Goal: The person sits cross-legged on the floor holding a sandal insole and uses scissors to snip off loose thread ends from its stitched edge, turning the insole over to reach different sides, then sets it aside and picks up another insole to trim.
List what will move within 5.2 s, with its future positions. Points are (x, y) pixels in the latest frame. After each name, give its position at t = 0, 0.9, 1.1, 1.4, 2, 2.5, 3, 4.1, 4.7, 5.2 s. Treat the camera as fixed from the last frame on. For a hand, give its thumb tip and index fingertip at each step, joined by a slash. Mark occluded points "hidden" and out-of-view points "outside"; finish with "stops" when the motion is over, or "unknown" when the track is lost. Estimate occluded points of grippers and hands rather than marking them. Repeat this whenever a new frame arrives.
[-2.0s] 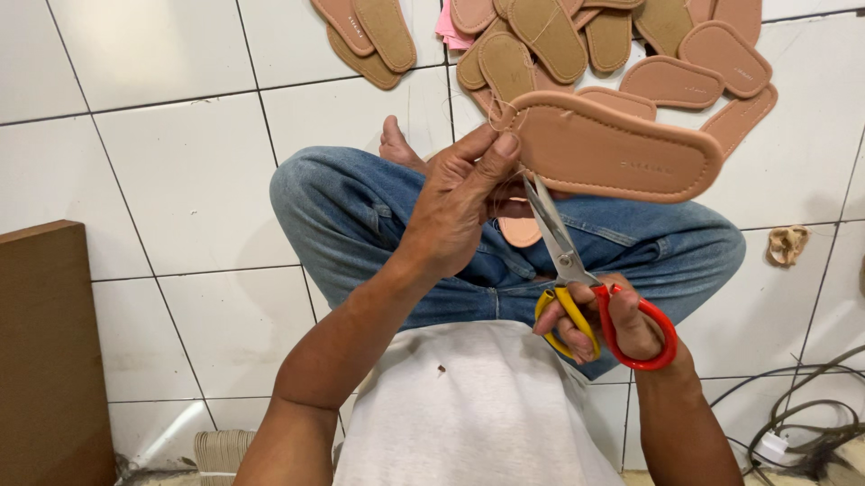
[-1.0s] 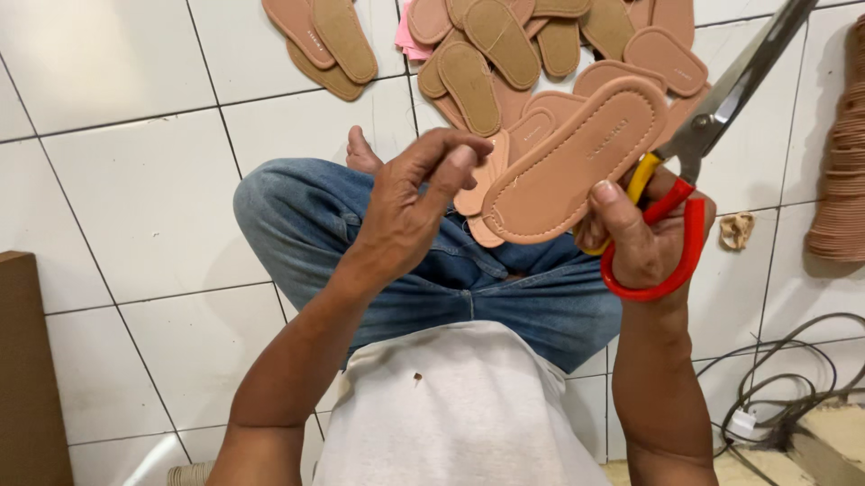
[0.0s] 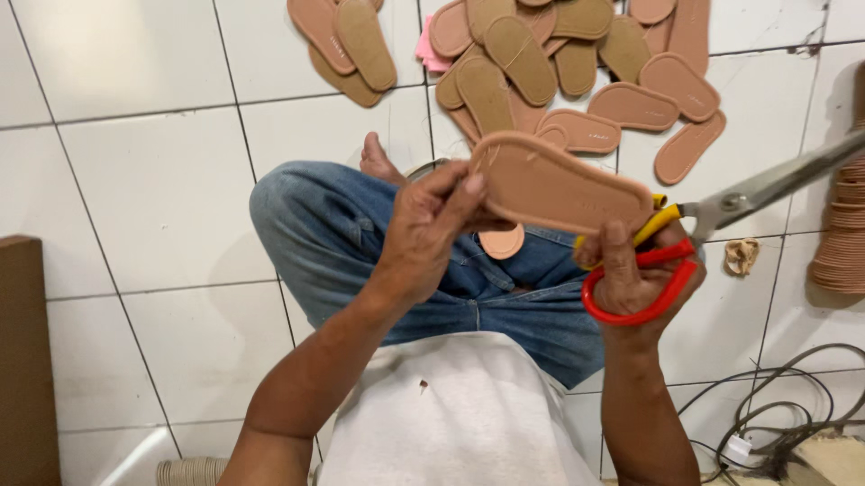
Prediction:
scissors with red and yellow handles: (703, 220) (557, 310) (555, 311) (558, 320) (660, 242) (657, 242) (556, 310) (550, 308) (593, 283) (559, 289)
pink insole with tan underside: (561, 186) (547, 218) (551, 223) (544, 229) (541, 229) (540, 252) (518, 159) (532, 145) (530, 153) (546, 173)
left hand: (479, 172)/(506, 169) (478, 183)/(512, 185) (472, 188)/(509, 182) (467, 197)/(501, 194) (482, 264)/(486, 266) (392, 157)/(402, 136) (454, 177)/(481, 168) (461, 197)/(490, 175) (465, 200)/(494, 181) (490, 232)/(504, 207)
right hand: (620, 230)/(619, 221) (630, 336)/(532, 352) (633, 338)/(531, 349) (630, 350)/(551, 351) (599, 262)/(593, 280) (602, 269)/(612, 287) (619, 337)/(534, 340) (619, 316)/(537, 363) (582, 305)/(551, 302) (604, 316)/(525, 305)

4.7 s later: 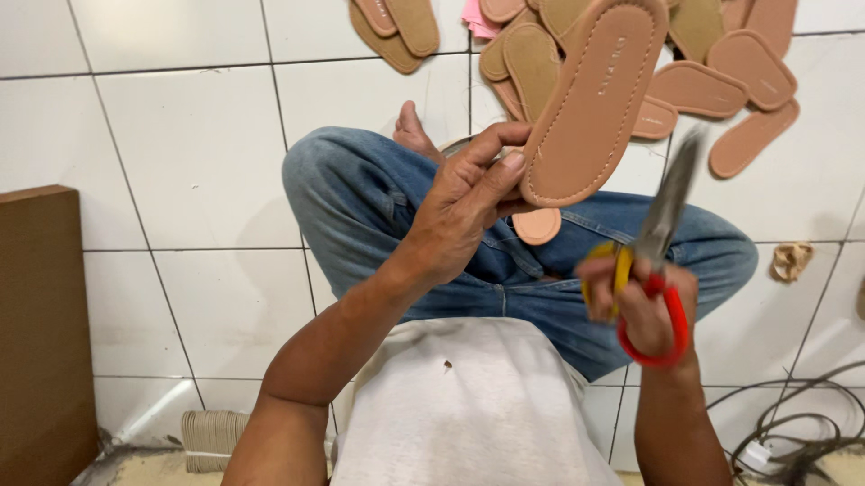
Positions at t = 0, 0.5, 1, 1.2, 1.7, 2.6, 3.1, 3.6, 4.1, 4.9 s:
scissors with red and yellow handles: (649, 263) (611, 267) (602, 277) (601, 278) (693, 169) (674, 145) (673, 172) (595, 260) (610, 210) (647, 199)
pink insole with tan underside: (595, 101) (610, 128) (624, 153) (626, 163) (598, 166) (583, 199) (556, 200) (538, 180) (543, 173) (546, 169)
left hand: (510, 155)/(545, 136) (536, 197)/(554, 168) (527, 209)/(554, 184) (527, 211)/(556, 188) (527, 183)/(549, 140) (569, 222)/(571, 210) (545, 194)/(551, 185) (527, 181)/(521, 189) (538, 177)/(533, 184) (531, 169)/(531, 172)
right hand: (635, 287)/(594, 282) (670, 299)/(566, 283) (685, 302)/(569, 322) (682, 303)/(572, 323) (610, 214)/(602, 190) (589, 193)/(621, 160) (630, 198)/(637, 186) (617, 291)/(550, 251) (548, 249)/(636, 221) (591, 224)/(686, 166)

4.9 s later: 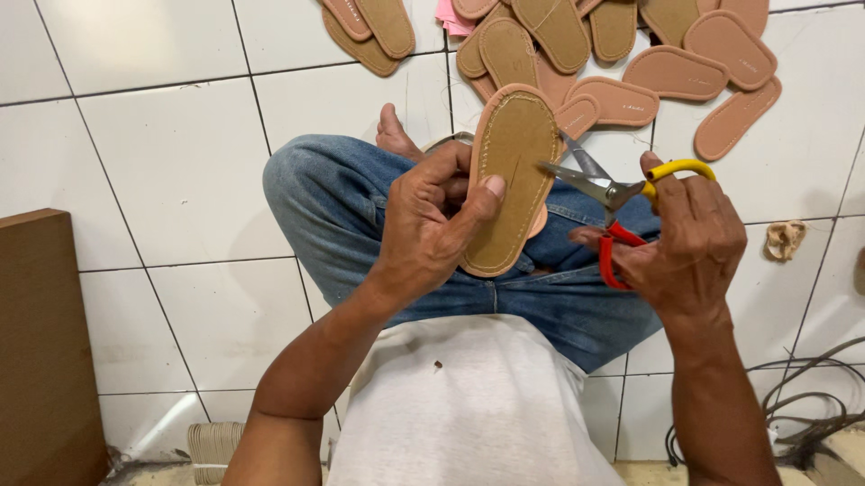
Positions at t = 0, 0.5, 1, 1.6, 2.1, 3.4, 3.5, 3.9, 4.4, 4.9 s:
scissors with red and yellow handles: (619, 200) (606, 200) (669, 145) (586, 289) (616, 295) (592, 141) (620, 111) (599, 177) (519, 152) (549, 147)
pink insole with tan underside: (511, 180) (500, 162) (537, 200) (498, 199) (494, 201) (501, 208) (477, 167) outside outside outside
left hand: (495, 180)/(497, 183) (484, 155)/(487, 161) (517, 206)/(502, 144) (491, 193)/(497, 158) (482, 196)/(488, 161) (477, 185)/(498, 170) (456, 145)/(468, 132) outside (404, 46)/outside outside
right hand: (566, 227)/(655, 165) (579, 222)/(643, 214) (602, 166)/(593, 173) (668, 300)/(555, 347) (686, 328)/(582, 338) (547, 169)/(558, 164) (568, 136)/(574, 143) (563, 187)/(584, 198) (487, 189)/(539, 156) (528, 183)/(559, 169)

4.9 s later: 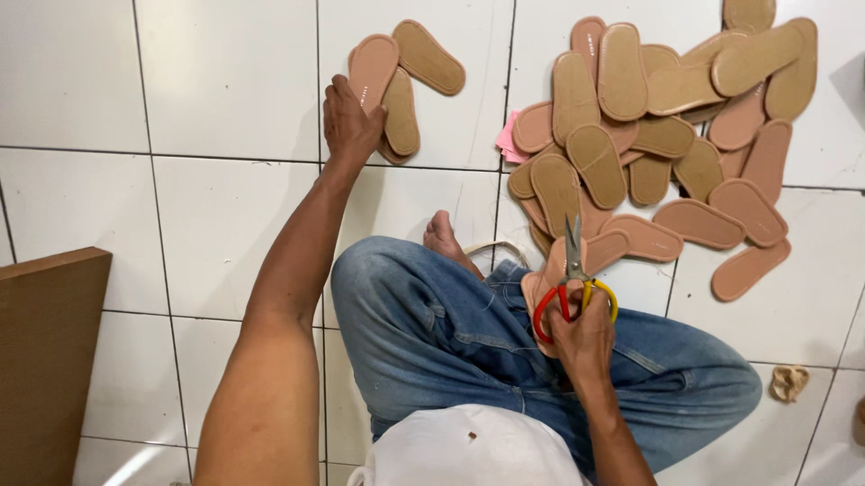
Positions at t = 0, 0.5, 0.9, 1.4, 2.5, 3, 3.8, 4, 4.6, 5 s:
scissors with red and yellow handles: (574, 277) (578, 276) (580, 277) (636, 279) (692, 397) (655, 447) (656, 478) (643, 471) (653, 475) (651, 397)
pink insole with tan underside: (370, 73) (399, 109) stops
pink insole with tan underside: (554, 286) (554, 286) (554, 286) (567, 249) (618, 337) (561, 399) (545, 400) (546, 401) (544, 395) (579, 383)
pink insole with tan underside: hidden (358, 71) (353, 89) (350, 122) stops
left hand: (392, 98)/(349, 60) (369, 75)/(340, 76) (354, 44)/(337, 54) (492, 220)/(493, 209) (581, 334)/(594, 304) (564, 373)/(584, 342) (549, 384)/(581, 354) (557, 389)/(586, 356) (549, 381)/(582, 355) (579, 372)/(596, 343)
right hand: (553, 305)/(581, 298) (554, 303)/(580, 293) (560, 300)/(580, 291) (584, 286)/(601, 284) (665, 407)/(640, 387) outside/(613, 485) outside outside outside (583, 423)/(591, 395)

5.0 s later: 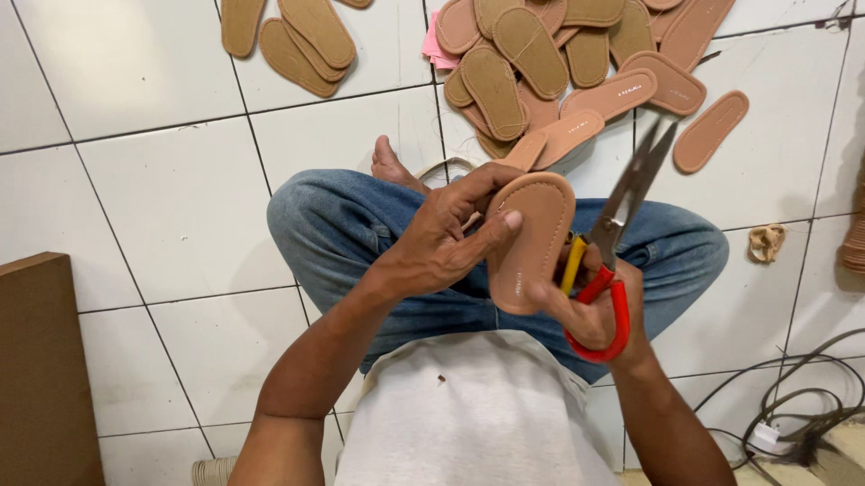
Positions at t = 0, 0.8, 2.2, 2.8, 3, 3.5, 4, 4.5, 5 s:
scissors with red and yellow handles: (604, 243) (563, 299) (552, 290) (561, 286) (662, 242) (632, 212) (583, 305) (577, 279) (600, 243)
pink insole with tan underside: (528, 243) (539, 184) (548, 184) (550, 192) (544, 195) (534, 218) (506, 202) (515, 212) (514, 208)
pink insole with tan underside: hidden (465, 241) (465, 241) (465, 241) (465, 241) (474, 254) (481, 265) (479, 274) (474, 267)
left hand: (514, 218)/(533, 193) (470, 159)/(498, 165) (469, 162)/(498, 169) (470, 167)/(502, 176) (469, 166)/(501, 175) (506, 234)/(513, 227) (503, 195)/(505, 203) (504, 206)/(504, 215) (491, 197)/(496, 208)
right hand: (540, 284)/(548, 259) (623, 318)/(543, 350) (612, 299)/(536, 343) (618, 302)/(548, 337) (634, 272)/(600, 257) (609, 238)/(606, 262) (633, 327)/(559, 327) (635, 295)/(558, 322) (570, 277)/(558, 267)

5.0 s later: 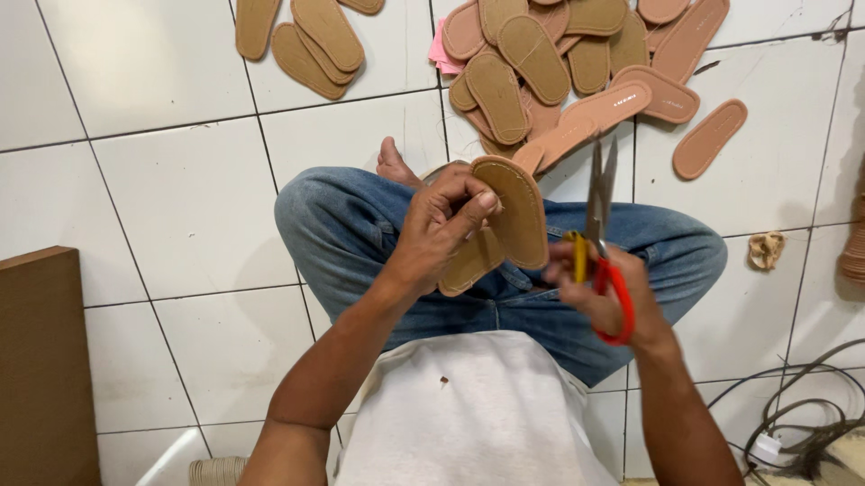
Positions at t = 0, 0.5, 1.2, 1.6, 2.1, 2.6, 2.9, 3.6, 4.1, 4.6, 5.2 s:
scissors with red and yellow handles: (595, 246) (493, 168) (649, 177) (648, 164) (640, 171) (648, 175) (694, 189) (629, 164) (584, 232) (605, 257) (552, 274)
pink insole with tan underside: (512, 212) (344, 9) stops
pink insole with tan underside: (469, 262) (449, 246) (534, 197) (536, 180) (536, 183) (532, 197) (564, 259) (521, 142) (544, 99) (511, 166) (527, 175)
left hand: (489, 199)/(493, 210) (423, 176)/(440, 175) unknown
right hand: (564, 278)/(554, 269) (484, 195)/(503, 174) (584, 199)/(598, 192) (591, 183)/(601, 168) (583, 189)/(595, 174) (592, 195)/(598, 180) (627, 234)/(621, 217) (572, 191)/(574, 185) (638, 255)/(550, 259) (684, 284)/(575, 309) (616, 280)/(559, 316)

